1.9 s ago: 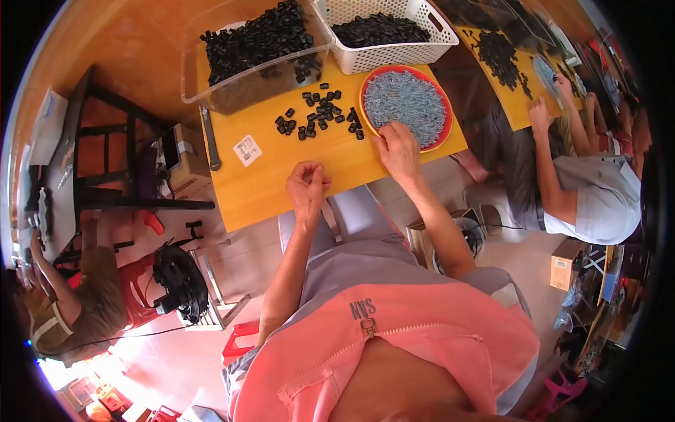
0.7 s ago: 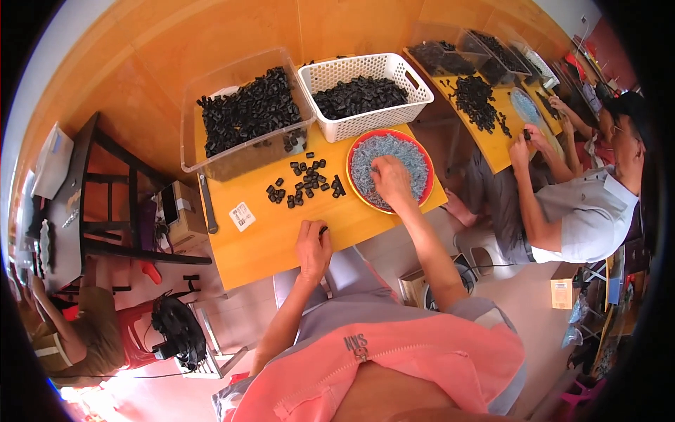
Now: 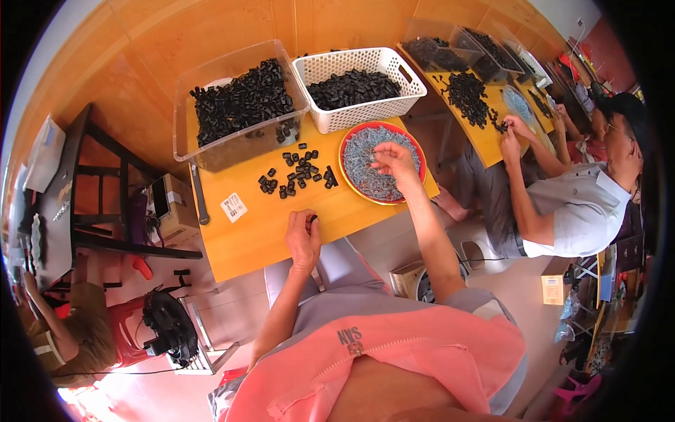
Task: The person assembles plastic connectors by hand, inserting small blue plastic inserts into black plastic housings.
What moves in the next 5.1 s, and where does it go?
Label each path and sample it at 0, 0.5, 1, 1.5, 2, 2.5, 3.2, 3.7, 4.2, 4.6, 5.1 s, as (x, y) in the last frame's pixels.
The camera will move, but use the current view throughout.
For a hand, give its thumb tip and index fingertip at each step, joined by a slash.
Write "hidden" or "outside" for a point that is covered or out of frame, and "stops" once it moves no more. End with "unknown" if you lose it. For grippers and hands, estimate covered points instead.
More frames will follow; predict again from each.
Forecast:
black plastic connector housing: (313, 217) (314, 218) (307, 220) (314, 220) (291, 219) (284, 218) (283, 219) (283, 221) (292, 224) (298, 226) (301, 226)
small blue plastic insert: (372, 151) (376, 151) (320, 210) (317, 218) hidden hidden hidden hidden hidden hidden hidden
left hand: (314, 221)/(313, 214) (315, 222)/(314, 212) (301, 219)/(303, 213) (306, 221)/(307, 216) (285, 222)/(284, 218) (279, 220)/(279, 216) (277, 221)/(277, 217) (276, 223)/(276, 219) (284, 225)/(284, 221) (292, 228)/(291, 222) (296, 229)/(295, 223)
right hand: (377, 153)/(376, 150) (378, 153)/(378, 148) (326, 204)/(325, 194) (319, 218)/(317, 207) (300, 213)/(297, 206) (288, 184)/(282, 183) (281, 187)/(275, 185) (282, 187)/(280, 185) (305, 217)/(301, 214) (306, 221)/(303, 218) (308, 223)/(306, 221)

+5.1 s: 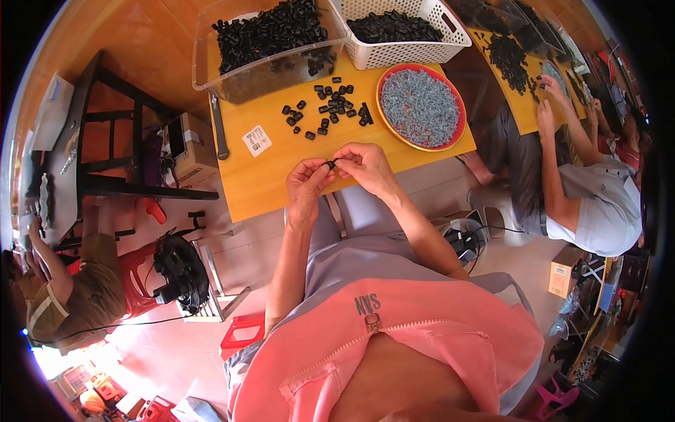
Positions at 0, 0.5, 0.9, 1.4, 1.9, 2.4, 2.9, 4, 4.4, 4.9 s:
black plastic connector housing: (330, 165) (333, 166) (333, 166) (333, 166) (336, 160) (335, 161) (350, 135) hidden hidden hidden
left hand: (324, 167)/(323, 160) (327, 168)/(326, 163) (330, 168)/(329, 161) (332, 167)/(331, 161) (329, 161)/(327, 159) (324, 159)/(323, 157) (323, 160)/(321, 156) (295, 126)/(292, 120) (302, 118)/(301, 110) (312, 132)/(317, 129)
right hand: (338, 162)/(336, 159) (338, 164)/(337, 162) (338, 165)/(338, 164) (340, 165)/(339, 166) (336, 166)/(338, 154) (338, 165)/(339, 153) (353, 140)/(353, 127) (405, 120)/(406, 110) (405, 120)/(402, 113) (415, 109)/(409, 108)

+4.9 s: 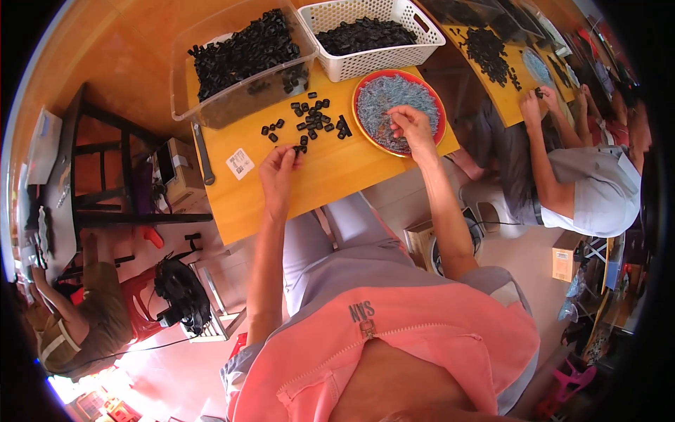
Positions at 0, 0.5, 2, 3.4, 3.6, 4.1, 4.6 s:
black plastic connector housing: (296, 150) (310, 169) (319, 179) (284, 183) (286, 183) (302, 183) (309, 186)
small black plastic piece: (273, 137) (273, 137) (273, 137) (271, 151) (285, 151) (309, 183) (309, 187)
small blue plastic insert: (387, 114) (391, 107) (321, 176) hidden hidden hidden hidden
left hand: (292, 151)/(297, 146) (307, 172)/(308, 167) (314, 181)/(318, 173) (277, 185)/(280, 177) (278, 184)/(281, 177) (298, 187)/(297, 177) (304, 188)/(304, 182)
right hand: (393, 115)/(387, 115) (395, 115)/(392, 108) (325, 177)/(326, 174) (277, 151)/(275, 144) (289, 154)/(286, 143) (314, 181)/(311, 175) (317, 184)/(314, 180)

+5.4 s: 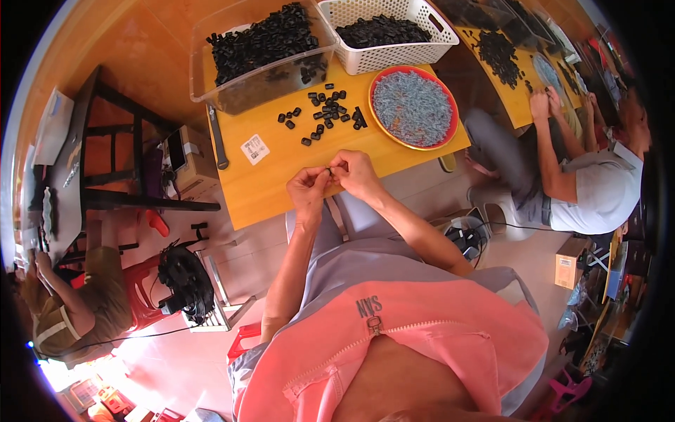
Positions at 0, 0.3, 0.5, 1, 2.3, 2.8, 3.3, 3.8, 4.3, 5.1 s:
black plastic connector housing: hidden hidden hidden hidden hidden (299, 114) (318, 163) (318, 163) stops
small blue plastic insert: hidden hidden hidden hidden hidden hidden hidden (411, 102) (410, 102) (328, 152)
left hand: (326, 170)/(326, 168) (323, 167)/(323, 166) (325, 165)/(325, 165) (325, 159)/(327, 159) (289, 116)/(286, 108) (300, 116)/(299, 109) (322, 163)/(316, 159) (321, 166)/(316, 162) (323, 166)/(316, 162) (327, 167)/(320, 159)
right hand: (335, 167)/(333, 166) (331, 173)/(329, 166) (334, 171)/(331, 159) (336, 164)/(338, 149) (394, 158)/(390, 155) (409, 127)/(407, 122) (404, 113)/(403, 108) (413, 111)/(411, 103) (413, 107)/(412, 100) (333, 151)/(331, 149)

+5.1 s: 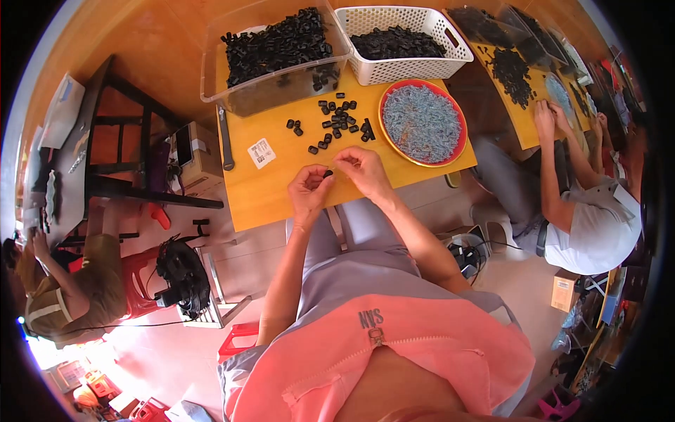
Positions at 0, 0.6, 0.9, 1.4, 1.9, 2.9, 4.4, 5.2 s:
black plastic connector housing: (328, 173) (321, 170) (324, 170) (310, 169) (311, 172) (330, 177) (343, 179) (338, 173)
small black plastic piece: (297, 123) (297, 123) (297, 123) (297, 123) (309, 139) (336, 174) hidden hidden
left hand: (331, 177)/(325, 169) (316, 170)/(314, 165) (318, 171)/(315, 166) (307, 172)/(304, 167) (308, 175)/(305, 169) (323, 179)/(322, 172) (339, 180)/(337, 176) (333, 175)/(331, 175)
right hand: (339, 162)/(337, 160) (333, 163)/(331, 162) (330, 165)/(330, 162) (317, 141)/(316, 139) (300, 121)/(301, 116) (340, 174)/(338, 168) (348, 176)/(347, 174) (341, 179)/(340, 162)

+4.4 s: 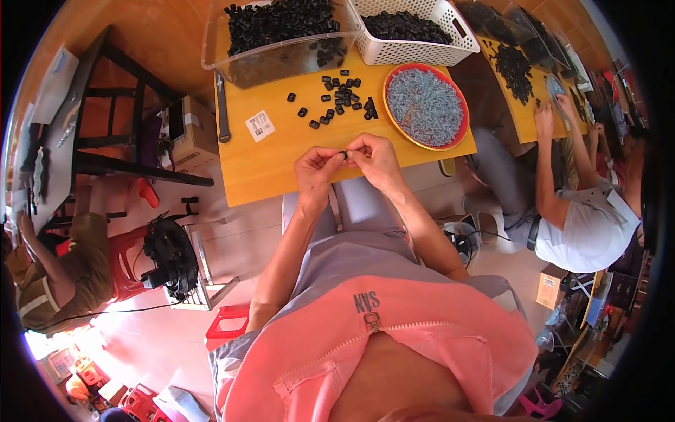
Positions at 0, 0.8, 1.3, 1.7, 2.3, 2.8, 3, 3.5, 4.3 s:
black plastic connector housing: (344, 155) (340, 148) (341, 144) (348, 147) (344, 138) (341, 135) hidden hidden hidden
pile of loose black plastic housings: (341, 98) (341, 98) (341, 98) (341, 98) (341, 98) (341, 98) (341, 98) (341, 98) (337, 83)
left hand: (340, 156)/(338, 151) (334, 151)/(331, 150) (334, 149)/(332, 145) (328, 151)/(329, 146) (340, 143)/(347, 150) (335, 139)/(341, 149) (323, 132)/(334, 136) (291, 110)/(276, 98) (344, 88)/(330, 76)
right hand: (349, 152)/(348, 151) (342, 154)/(343, 137) (346, 151)/(348, 133) (349, 155)/(352, 142) (351, 142)/(348, 125) (345, 136)/(343, 125) (357, 106)/(357, 91) (370, 94)/(372, 79) (341, 93)/(344, 75)

